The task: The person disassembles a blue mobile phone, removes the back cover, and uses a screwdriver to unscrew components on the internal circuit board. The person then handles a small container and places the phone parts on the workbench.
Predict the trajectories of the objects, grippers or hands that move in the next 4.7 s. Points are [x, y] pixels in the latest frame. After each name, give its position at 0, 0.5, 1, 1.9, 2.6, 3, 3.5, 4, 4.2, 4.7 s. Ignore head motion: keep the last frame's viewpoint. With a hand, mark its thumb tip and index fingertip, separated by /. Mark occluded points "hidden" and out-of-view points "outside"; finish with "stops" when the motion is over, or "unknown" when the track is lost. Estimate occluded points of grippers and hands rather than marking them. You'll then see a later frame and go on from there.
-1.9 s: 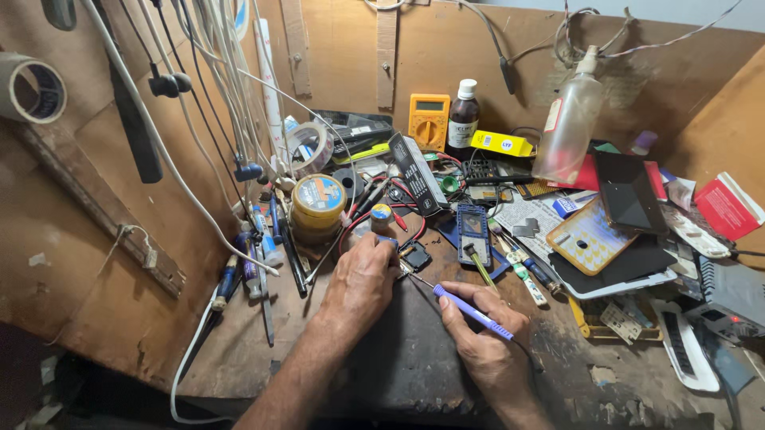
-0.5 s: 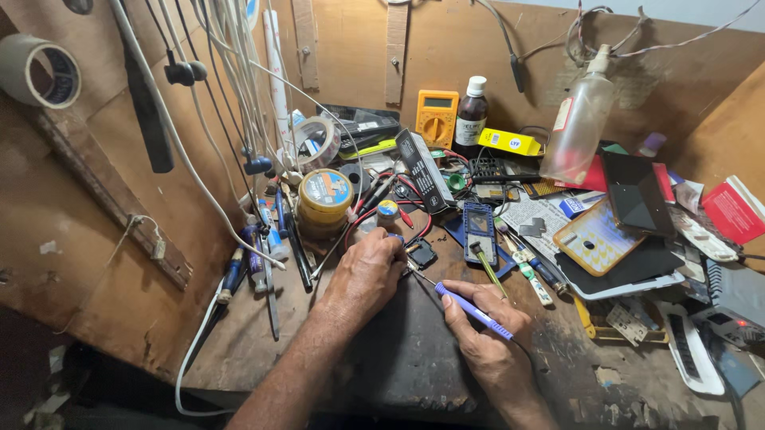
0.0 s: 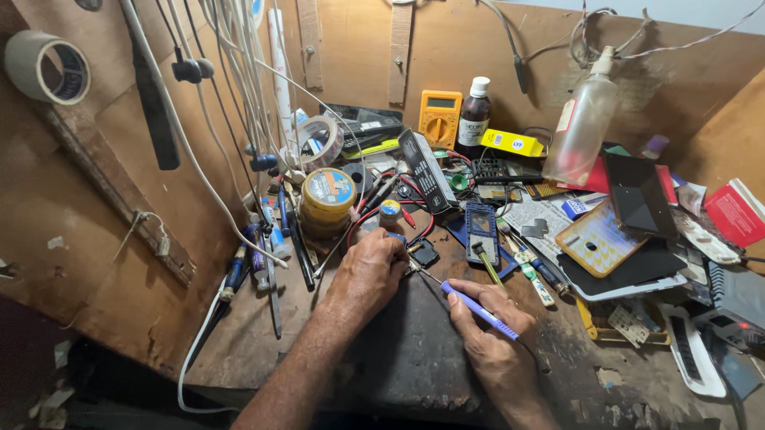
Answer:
purple-handled soldering iron: [470, 305] [468, 305] [466, 304] [466, 304] [464, 304] [464, 304] [466, 304] [465, 305] [470, 303] [602, 332]
left hand: [405, 265]/[401, 259] [405, 266]/[402, 259] [405, 265]/[402, 258] [404, 264]/[400, 260] [405, 264]/[400, 259] [404, 264]/[400, 258] [404, 264]/[401, 258] [405, 264]/[400, 257] [403, 263]/[400, 256] [463, 278]/[463, 252]
right hand: [452, 299]/[452, 284] [450, 301]/[449, 284] [449, 301]/[449, 284] [448, 300]/[448, 285] [447, 302]/[447, 285] [446, 302]/[445, 284] [449, 301]/[448, 282] [448, 303]/[447, 286] [455, 296]/[459, 283] [588, 327]/[593, 316]

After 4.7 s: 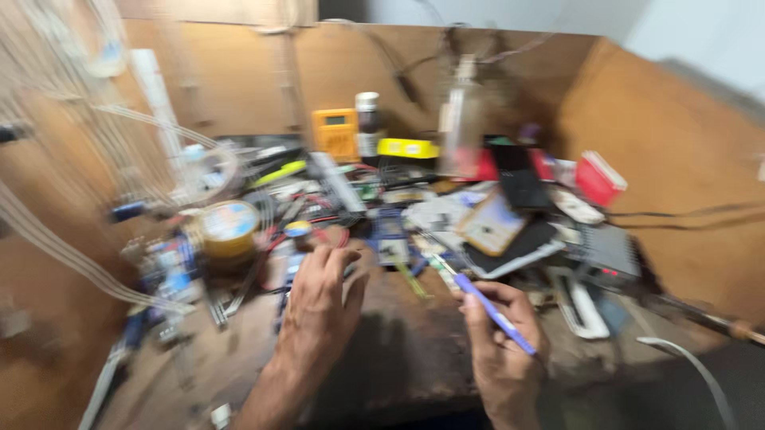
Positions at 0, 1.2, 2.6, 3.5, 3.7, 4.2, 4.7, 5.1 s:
purple-handled soldering iron: [483, 301] [659, 285] hidden hidden hidden hidden hidden hidden
yellow jar with blue-labelled lid: [229, 228] [229, 228] [216, 228] [351, 306] [354, 308] [348, 304] [279, 297] [199, 294]
left hand: [362, 282]/[356, 258] [433, 335]/[429, 297] [235, 245]/[171, 197] [348, 330]/[312, 265] [347, 333]/[319, 268] [360, 326]/[318, 271] [306, 313]/[238, 277] [230, 308]/[153, 273]
right hand: [471, 300]/[475, 289] [658, 275]/[641, 286] [345, 300]/[348, 306] [337, 334]/[353, 268] [337, 339]/[351, 274] [409, 278]/[417, 272] [449, 259]/[453, 262] [448, 254]/[454, 256]

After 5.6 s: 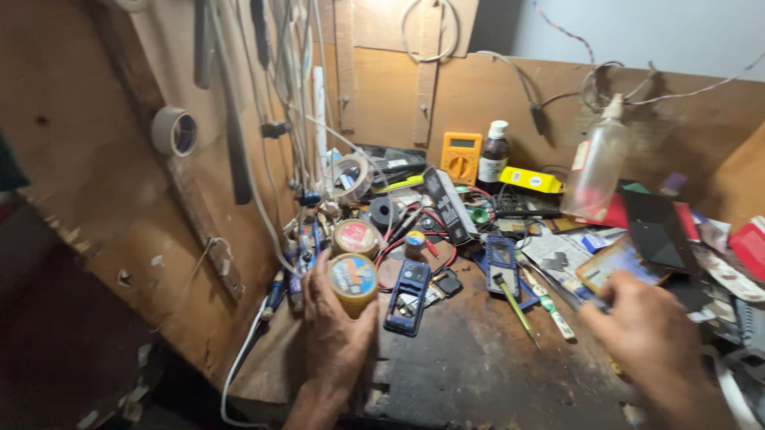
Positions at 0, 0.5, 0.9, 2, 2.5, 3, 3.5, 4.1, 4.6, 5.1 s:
yellow jar with blue-labelled lid: [353, 282] [367, 269] [339, 273] hidden [331, 285] stops
translucent brownish flux jar: [356, 245] [356, 245] [356, 245] [365, 225] [442, 331] [479, 347] [473, 335] [463, 333] [459, 333] [457, 329]
round jar lid with red label: [355, 235] [355, 235] [355, 235] [367, 217] [453, 324] [488, 345] [551, 282] stops
small dark blue screwdriver: [596, 303] [524, 294] [505, 300] [510, 326] [515, 359] [527, 344] [592, 278] [526, 337] [513, 335] [526, 344]
left hand: [377, 299]/[323, 251] [393, 293]/[347, 245] [365, 288]/[310, 246] [387, 239]/[357, 192] [468, 351]/[429, 263] [492, 375]/[464, 285] [494, 368]/[453, 281] [484, 362]/[444, 279] [478, 358]/[443, 281] [477, 352]/[440, 283]
right hand: [585, 305]/[608, 298] [551, 308]/[536, 306] [512, 333]/[488, 307] [504, 331]/[486, 320] [469, 367]/[481, 308] [474, 370]/[485, 329] [536, 284]/[591, 251] [500, 343]/[501, 325] [488, 337]/[490, 326] [509, 345]/[509, 331]

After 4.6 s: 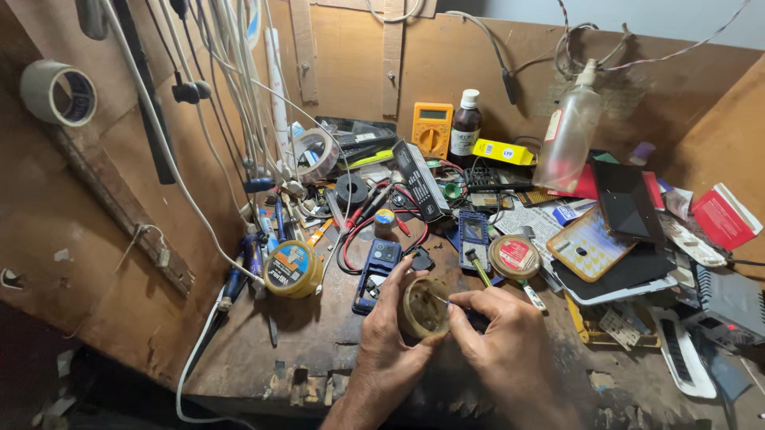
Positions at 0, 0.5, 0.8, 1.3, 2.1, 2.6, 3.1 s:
translucent brownish flux jar: [426, 309] [423, 306] [423, 306] [421, 296] [512, 216] [501, 217] [501, 217]
small dark blue screwdriver: [469, 313] [483, 319] [495, 326] [530, 309] [546, 312] [513, 314] [500, 319]
left hand: [445, 334]/[407, 258] [443, 328]/[403, 260] [445, 328]/[412, 265] [451, 314]/[404, 261] [506, 238]/[481, 190] [371, 292]/[362, 254] [396, 300]/[358, 252]
right hand: [453, 313]/[456, 301] [475, 319]/[475, 305] [485, 327]/[487, 310] [533, 315]/[533, 302] [550, 324]/[549, 315] [516, 321]/[517, 312] [496, 330]/[500, 316]

